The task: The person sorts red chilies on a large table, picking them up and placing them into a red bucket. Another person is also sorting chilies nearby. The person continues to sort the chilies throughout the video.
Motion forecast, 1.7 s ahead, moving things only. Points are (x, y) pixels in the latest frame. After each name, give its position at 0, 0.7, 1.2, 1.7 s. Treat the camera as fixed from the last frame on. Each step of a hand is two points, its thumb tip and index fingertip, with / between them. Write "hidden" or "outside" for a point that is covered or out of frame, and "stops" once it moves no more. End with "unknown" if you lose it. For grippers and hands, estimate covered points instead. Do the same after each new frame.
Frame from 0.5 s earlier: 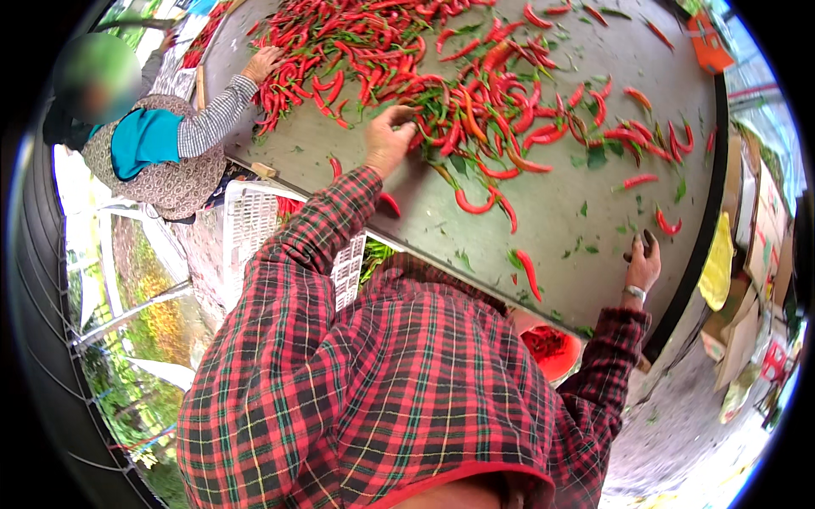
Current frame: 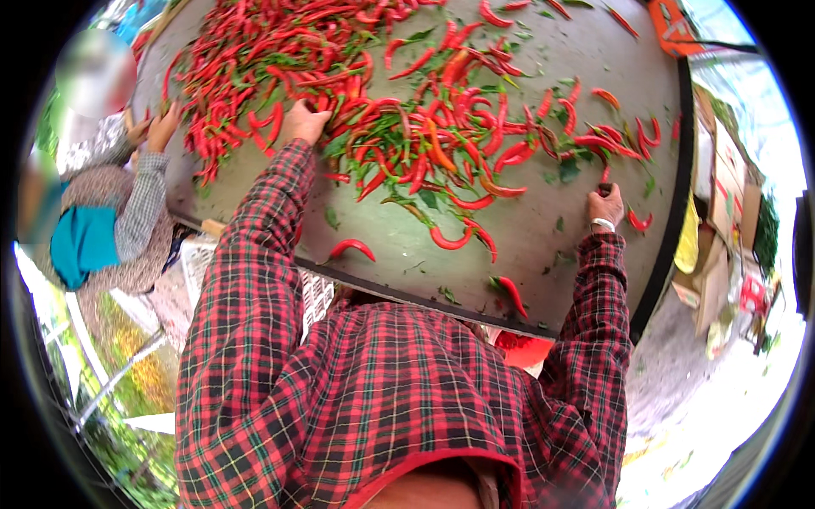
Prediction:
curved red chili: (318, 101) (381, 133) stops
small red chili: (606, 176) (594, 127) (627, 11) (494, 47)
left hand: (330, 112)/(310, 104) (380, 154)/(381, 146) stops
right hand: (595, 190)/(603, 183) (593, 137)/(599, 130) (591, 2)/(587, 2) (496, 75)/(498, 66)

